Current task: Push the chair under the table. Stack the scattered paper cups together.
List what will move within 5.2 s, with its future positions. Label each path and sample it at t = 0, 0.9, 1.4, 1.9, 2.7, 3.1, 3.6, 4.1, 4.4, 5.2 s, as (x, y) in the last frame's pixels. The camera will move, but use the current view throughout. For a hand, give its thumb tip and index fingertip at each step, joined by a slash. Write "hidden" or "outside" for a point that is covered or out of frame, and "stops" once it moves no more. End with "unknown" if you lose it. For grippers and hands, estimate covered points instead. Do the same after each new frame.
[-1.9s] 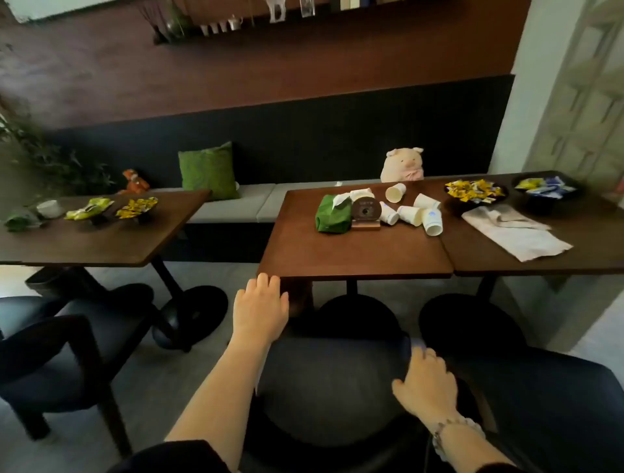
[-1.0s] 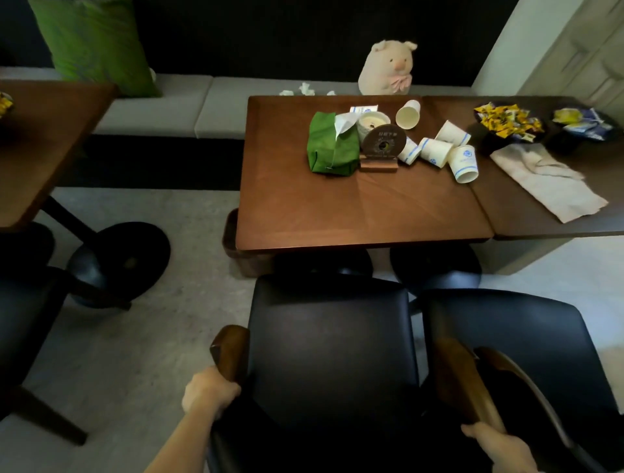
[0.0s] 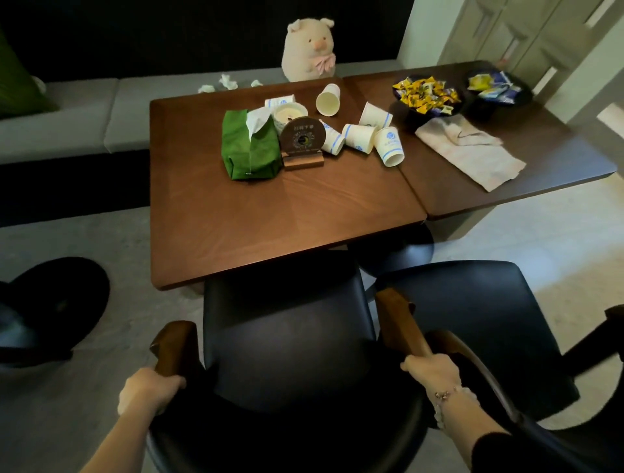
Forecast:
black chair with wooden armrests: (290, 375) (297, 352) (297, 312) (313, 293) (343, 255) hidden hidden hidden hidden hidden
white paper cup with blue logo: (389, 146) (389, 146) (389, 146) (389, 146) (389, 146) (389, 146) (386, 140) (398, 156) (397, 156) (383, 141)
white paper cup with blue logo: (359, 138) (359, 138) (359, 138) (359, 138) (359, 138) (359, 138) (359, 138) (367, 137) (367, 142) (379, 88)
left hand: (185, 382)/(168, 392) (190, 350)/(167, 362) (200, 308)/(182, 317) unknown
right hand: (403, 367)/(420, 373) (393, 306)/(401, 306) (386, 272)/(390, 276) unknown

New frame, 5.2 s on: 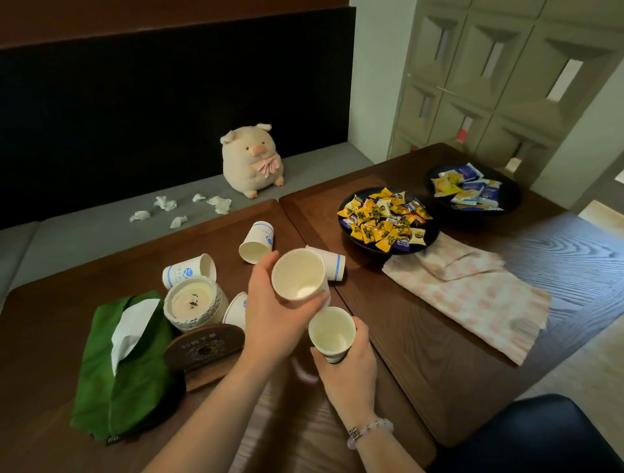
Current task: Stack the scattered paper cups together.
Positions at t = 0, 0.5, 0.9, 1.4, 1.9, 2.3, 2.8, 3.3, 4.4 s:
white paper cup with blue logo: (332, 335) (326, 336) (320, 343) (317, 346) stops
white paper cup with blue logo: (300, 278) (323, 325) (317, 333) (314, 338) stops
white paper cup with blue logo: (237, 312) (237, 312) (237, 312) (237, 312) (261, 320) (272, 292) (279, 280) (249, 297) (294, 308)
white paper cup with blue logo: (329, 263) (329, 263) (329, 263) (329, 263) (329, 263) (329, 263) (329, 263) (322, 264) (348, 251)
left hand: (330, 293)/(287, 251) (343, 332)/(316, 290) (337, 347)/(307, 299) (308, 311)/(284, 277) (249, 331)/(258, 290) (275, 312)/(274, 270) (298, 294)/(267, 226) (281, 317)/(244, 286) (325, 321)/(281, 269)
right hand: (308, 350)/(346, 316) (309, 350)/(328, 321) (306, 358)/(327, 323) (293, 367)/(332, 321) (372, 368)/(383, 315) (342, 300)/(350, 264) (272, 301)/(294, 272) (301, 259)/(308, 247) (322, 261)/(358, 227)

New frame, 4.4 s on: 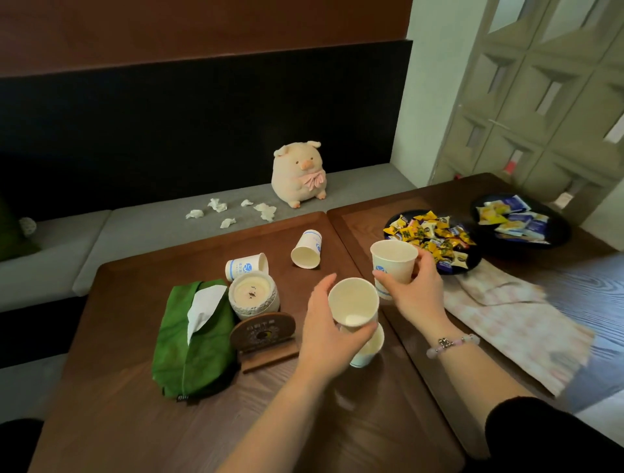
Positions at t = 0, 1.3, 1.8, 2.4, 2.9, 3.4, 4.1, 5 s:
white paper cup with blue logo: (366, 351) (366, 351) (366, 351) (366, 348) (353, 332) (349, 320) (344, 315) (345, 321)
white paper cup with blue logo: (353, 306) (404, 302) (388, 315) (376, 326) (362, 308) (358, 293) (352, 292) hidden
white paper cup with blue logo: (393, 266) (387, 315) (372, 335) (367, 341) hidden hidden hidden hidden
white paper cup with blue logo: (307, 250) (307, 250) (307, 250) (307, 250) (307, 250) (311, 242) (345, 260) (343, 295)
left hand: (376, 322)/(341, 272) (386, 304)/(345, 260) (389, 324)/(362, 270) (383, 341)/(354, 292) (324, 245)/(288, 233) (324, 251)/(291, 249) (360, 275)/(346, 229) (358, 314)/(343, 271)
right hand: (374, 270)/(409, 245) (361, 319)/(394, 287) (350, 350)/(393, 297) (349, 353)/(374, 317) (337, 336)/(362, 305) (334, 322)/(359, 291) (329, 316)/(353, 289) (326, 316)/(350, 288)

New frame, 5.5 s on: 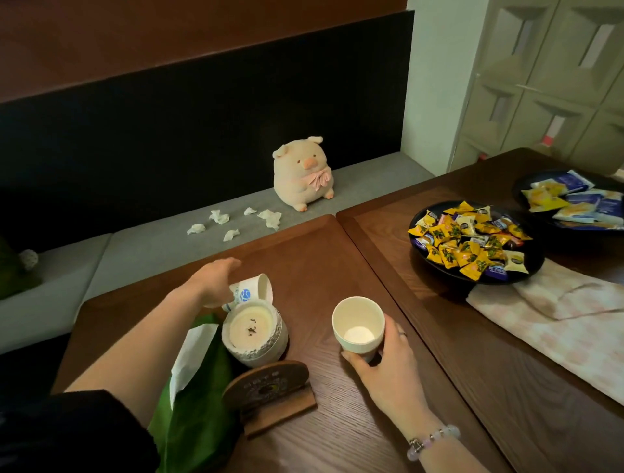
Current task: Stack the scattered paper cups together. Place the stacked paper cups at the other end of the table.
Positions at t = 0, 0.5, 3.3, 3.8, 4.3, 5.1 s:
white paper cup with blue logo: (360, 347) (360, 347) hidden hidden hidden outside
white paper cup with blue logo: (249, 292) (255, 254) hidden hidden hidden outside
left hand: (229, 295)/(238, 259) (262, 274)/(247, 245) unknown

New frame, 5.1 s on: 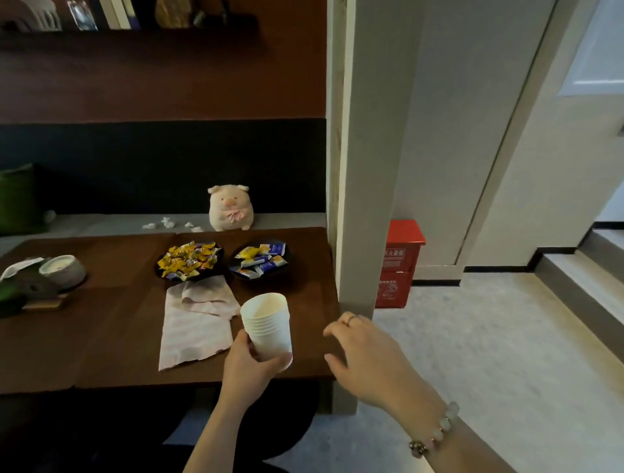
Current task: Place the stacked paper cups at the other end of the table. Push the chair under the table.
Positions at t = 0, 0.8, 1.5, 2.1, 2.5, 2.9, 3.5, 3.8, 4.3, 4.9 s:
white paper cup with blue logo: (273, 348) (308, 308) (310, 285) (312, 280) (312, 280) (312, 280) hidden hidden hidden hidden
white paper cup with blue logo: (266, 318) (308, 295) (311, 270) (311, 270) (311, 270) (311, 270) hidden hidden hidden hidden
left hand: (294, 357)/(266, 326) (316, 287)/(298, 274) (279, 290)/(267, 278) (206, 362)/(199, 370) outside outside unknown
right hand: (319, 345)/(317, 320) (304, 272)/(301, 265) (295, 264)/(293, 259) (235, 359)/(235, 356) (110, 450)/(118, 434) outside unknown

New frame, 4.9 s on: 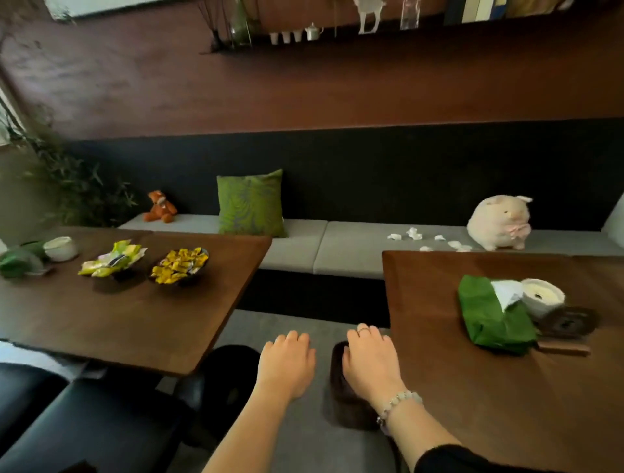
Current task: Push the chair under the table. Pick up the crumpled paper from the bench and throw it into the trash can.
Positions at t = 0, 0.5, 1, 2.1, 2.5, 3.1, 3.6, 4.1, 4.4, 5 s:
crumpled white paper: (394, 236) (394, 236) (394, 236) (394, 236) (394, 236) (396, 236) (396, 244) (390, 247) (394, 250) (402, 267)
crumpled white paper: (425, 249) (425, 249) (425, 249) (425, 249) (425, 249) (425, 249) (425, 249) (417, 249) (408, 250) (398, 279)
left hand: (315, 343)/(307, 339) (321, 243)/(319, 242) (333, 196)/(334, 198) (387, 196)/(388, 199) (397, 216)/(397, 220) (399, 231)/(398, 228) (397, 239)/(399, 237) (391, 243)/(394, 242) (396, 244)/(399, 244) (401, 258)/(404, 260)
right hand: (345, 344)/(348, 336) (335, 248)/(338, 245) (348, 203)/(352, 204) (400, 201)/(405, 203) (395, 232)/(407, 232) (392, 257)/(399, 256) (412, 242)/(423, 240) (418, 248)/(423, 245) (409, 250)/(414, 246) (397, 276)/(398, 277)

